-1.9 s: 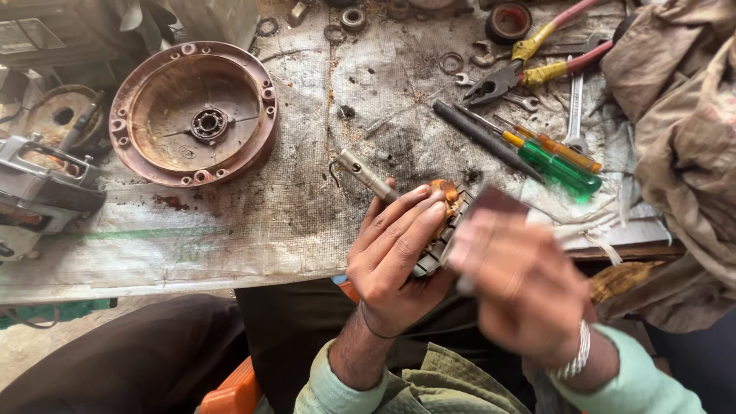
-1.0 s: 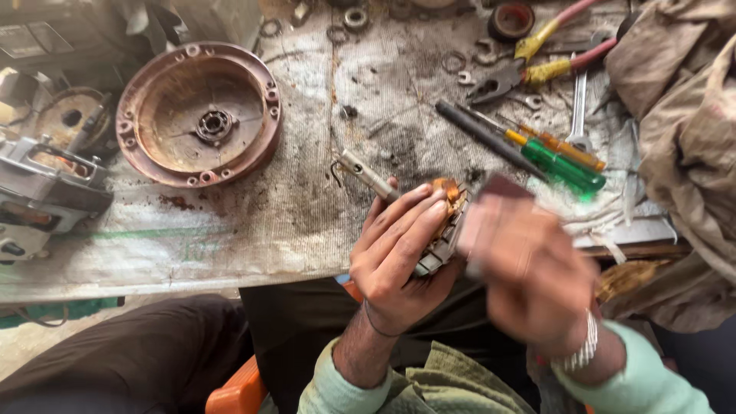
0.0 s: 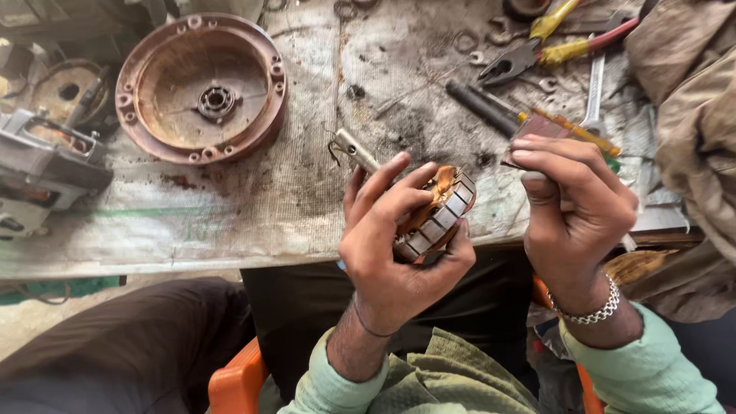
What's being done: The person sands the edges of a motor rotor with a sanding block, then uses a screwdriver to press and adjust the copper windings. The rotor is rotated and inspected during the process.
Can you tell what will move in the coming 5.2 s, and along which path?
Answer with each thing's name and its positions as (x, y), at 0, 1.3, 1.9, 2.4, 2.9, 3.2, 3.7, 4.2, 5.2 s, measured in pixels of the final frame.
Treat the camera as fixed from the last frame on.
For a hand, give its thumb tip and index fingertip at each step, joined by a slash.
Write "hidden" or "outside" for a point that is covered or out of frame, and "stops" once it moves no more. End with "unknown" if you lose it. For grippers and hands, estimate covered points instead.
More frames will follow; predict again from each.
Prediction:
dark maroon sanding block: (538, 138) (489, 201) (502, 187) (497, 187) (507, 161) (502, 188) (509, 180) (511, 178) (513, 170)
left hand: (456, 219)/(424, 192) (472, 228)/(430, 209) (472, 224)/(428, 214) (471, 228)/(428, 210) (476, 218)/(428, 210) (474, 225)/(429, 216) (473, 221)/(435, 211) (476, 222)/(435, 215) (474, 220)/(423, 211)
right hand: (523, 164)/(524, 159) (467, 241)/(465, 230) (494, 217)/(479, 217) (481, 226)/(472, 214) (481, 211)/(475, 197) (477, 231)/(472, 218) (503, 224)/(485, 217) (502, 216)/(484, 216) (496, 208)/(493, 196)

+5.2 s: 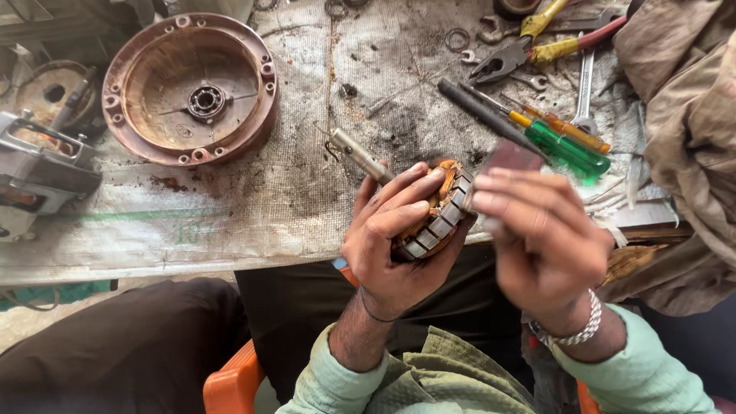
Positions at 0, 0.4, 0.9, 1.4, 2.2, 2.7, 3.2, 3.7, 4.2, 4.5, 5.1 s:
copper-wound motor rotor with steel shaft: (434, 209) (431, 209) (430, 208) (429, 206) (428, 208) (423, 205) (398, 200) (416, 210) (430, 215) (430, 209) (437, 207)
dark maroon sanding block: (506, 168) (510, 166) (490, 196) (489, 187) (485, 198) (505, 145) (502, 146) (554, 149) (543, 159) (490, 168) (497, 197)
left hand: (469, 218)/(418, 210) (464, 215)/(416, 207) (462, 220)/(414, 208) (450, 218)/(413, 202) (456, 221)/(410, 211) (458, 210)/(405, 196) (442, 206)/(387, 166) (442, 221)/(413, 186) (471, 217)/(438, 184) (466, 213)/(434, 181) (449, 223)/(445, 182)
right hand: (489, 206)/(486, 194) (486, 215)/(480, 203) (451, 237)/(451, 221) (479, 230)/(464, 223) (453, 239)/(450, 222) (506, 167)/(502, 154) (507, 164)/(503, 154) (619, 147)/(572, 141) (593, 160)/(553, 157) (479, 212)/(486, 188) (469, 245)/(455, 235)

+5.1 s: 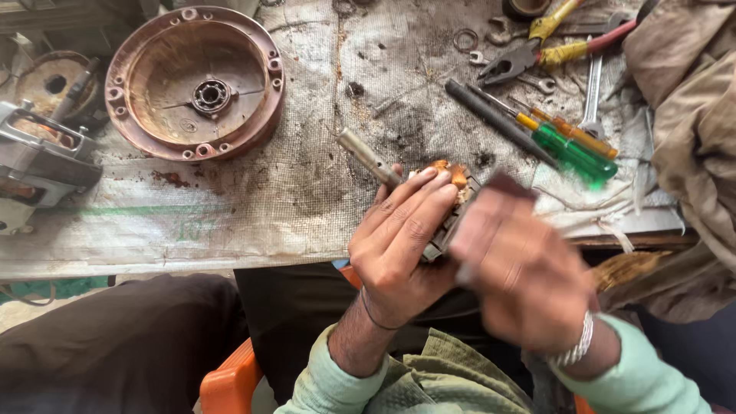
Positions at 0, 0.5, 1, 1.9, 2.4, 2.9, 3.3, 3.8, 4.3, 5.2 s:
copper-wound motor rotor with steel shaft: (439, 208) (436, 207) (434, 206) (435, 206) (437, 209) (429, 205) (429, 207) (430, 208) (419, 206) (391, 208)
dark maroon sanding block: (500, 199) (487, 204) (497, 187) (500, 191) (506, 165) (492, 182) (490, 179) (498, 142) (507, 146) (546, 139)
left hand: (451, 224)/(448, 182) (458, 220)/(446, 179) (462, 223)/(445, 182) (451, 222)/(439, 178) (463, 218)/(443, 182) (449, 219)/(440, 179) (451, 219)/(436, 182) (461, 211)/(436, 181) (452, 214)/(423, 180) (429, 212)/(387, 174)
right hand: (471, 247)/(457, 236) (456, 252)/(449, 237) (473, 232)/(466, 219) (485, 239)/(468, 233) (470, 231)/(464, 218) (471, 237)/(468, 238) (471, 225)/(456, 215) (480, 182)/(477, 166) (527, 164)/(516, 153) (569, 142)/(560, 119)

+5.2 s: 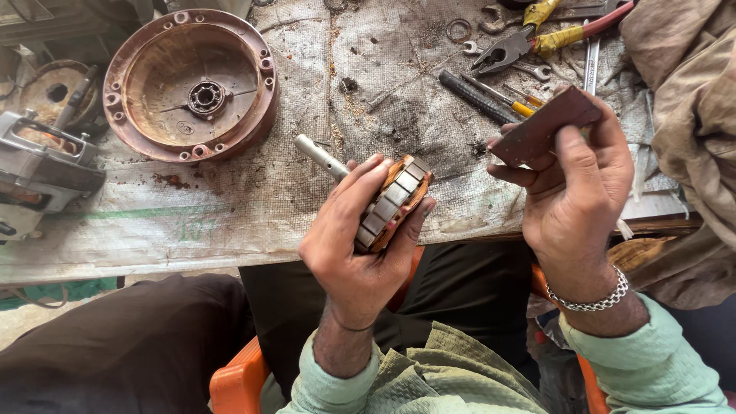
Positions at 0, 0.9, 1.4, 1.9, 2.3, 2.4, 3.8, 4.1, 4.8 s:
copper-wound motor rotor with steel shaft: (390, 202) (426, 197) (428, 197) (437, 200) (437, 200) (441, 202) (437, 205) stops
dark maroon sanding block: (546, 128) (543, 127) (471, 166) (477, 187) (478, 188) (481, 183) (487, 196) (485, 197) (476, 216)
left hand: (429, 206)/(384, 168) (461, 203)/(427, 169) (461, 202)/(426, 167) (461, 217)/(443, 176) (453, 214)/(442, 176) (455, 214)/(444, 176) (454, 217)/(443, 185) (465, 220)/(446, 182) (462, 223)/(442, 183)
right hand: (569, 129)/(559, 106) (545, 142)/(570, 104) (478, 187)/(478, 165) (459, 226)/(472, 198) (459, 224)/(478, 202) (465, 221)/(482, 201) (473, 244)/(480, 225) (468, 224)/(468, 214) (464, 234)/(456, 228)

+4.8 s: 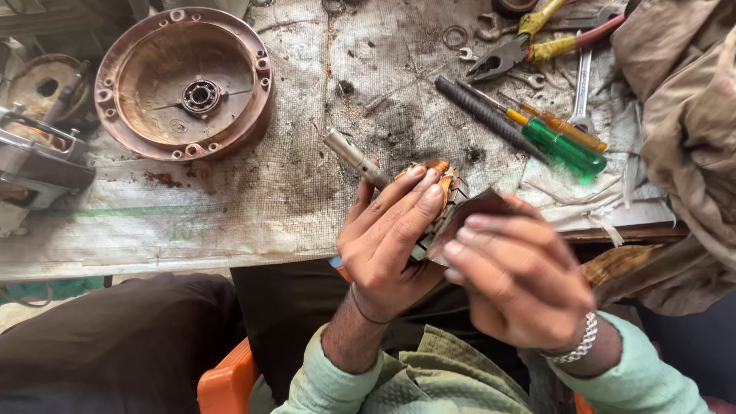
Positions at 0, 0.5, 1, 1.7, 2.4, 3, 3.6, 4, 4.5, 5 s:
copper-wound motor rotor with steel shaft: (428, 208) (425, 207) (421, 206) (422, 208) (426, 205) (393, 199) (388, 205) (368, 202) (372, 210) (413, 213)
dark maroon sanding block: (469, 221) (466, 219) (471, 205) (461, 221) (493, 149) (519, 136) (516, 143) (516, 144) (499, 132) (491, 135)
left hand: (455, 227)/(436, 187) (457, 239)/(435, 190) (451, 229)/(435, 188) (445, 222)/(434, 184) (457, 209)/(435, 178) (422, 245)/(411, 190) (386, 238)/(370, 175) (426, 250)/(326, 146) (428, 262)/(315, 146) (462, 287)/(374, 152)
right hand: (457, 239)/(449, 233) (449, 228)/(436, 224) (464, 231)/(456, 224) (454, 239)/(438, 238) (483, 174)/(482, 167) (526, 154)/(529, 145) (529, 161)/(530, 146) (519, 158)/(529, 146) (488, 149)/(494, 133) (500, 162)/(491, 140)

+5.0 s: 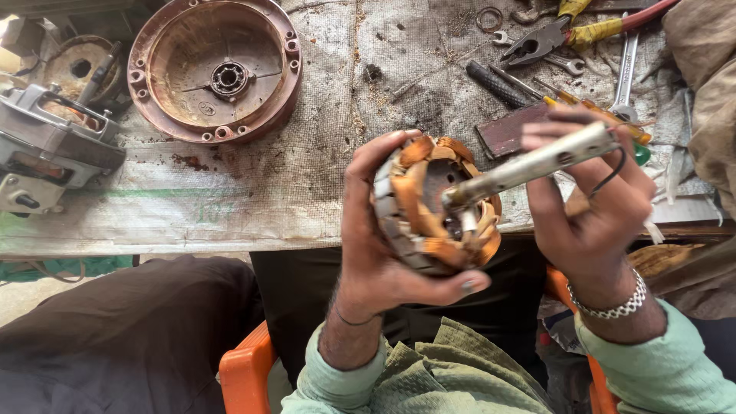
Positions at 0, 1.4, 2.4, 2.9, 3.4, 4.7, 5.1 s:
copper-wound motor rotor with steel shaft: (439, 204) (439, 170) (438, 170) (434, 165) (432, 163) stops
left hand: (487, 281)/(401, 140) (450, 235)/(428, 160) (441, 231)/(412, 154) (416, 178)/(407, 154) (413, 166)/(409, 153) (413, 170)/(411, 169) (412, 161)/(412, 161)
right hand: (531, 154)/(523, 131) (480, 178)/(467, 159) (473, 205)/(444, 175) (462, 192)/(446, 166) (459, 184)/(463, 143) (436, 231)/(437, 182) (439, 229)/(439, 176)

